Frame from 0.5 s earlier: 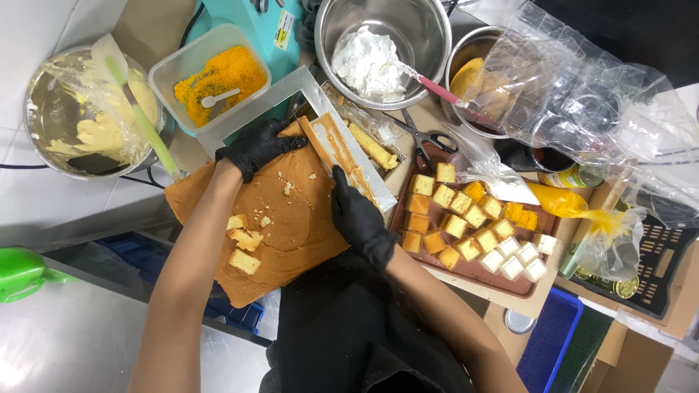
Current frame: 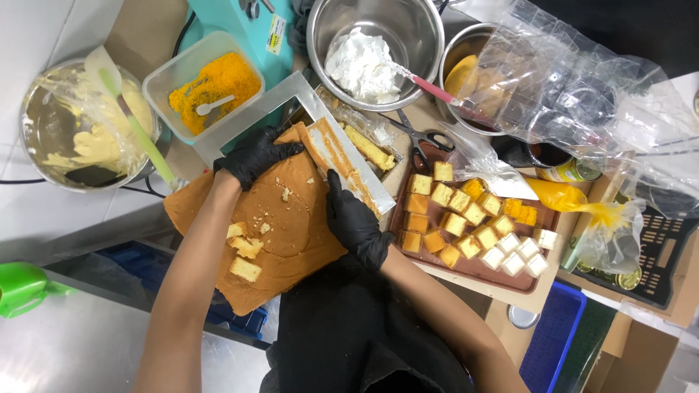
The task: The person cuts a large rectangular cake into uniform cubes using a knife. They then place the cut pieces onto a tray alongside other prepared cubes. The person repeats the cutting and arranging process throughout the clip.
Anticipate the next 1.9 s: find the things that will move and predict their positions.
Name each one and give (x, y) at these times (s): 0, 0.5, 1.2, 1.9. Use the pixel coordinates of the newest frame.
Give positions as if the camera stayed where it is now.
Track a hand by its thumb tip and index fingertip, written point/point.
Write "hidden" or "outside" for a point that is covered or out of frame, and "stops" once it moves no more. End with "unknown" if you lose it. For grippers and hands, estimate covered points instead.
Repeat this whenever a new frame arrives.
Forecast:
long cake knife: (323, 169) (325, 171) (340, 198) (360, 228)
right hand: (329, 205)/(333, 179) (326, 216)/(335, 191) (350, 214)/(343, 238) (373, 260)/(363, 258)

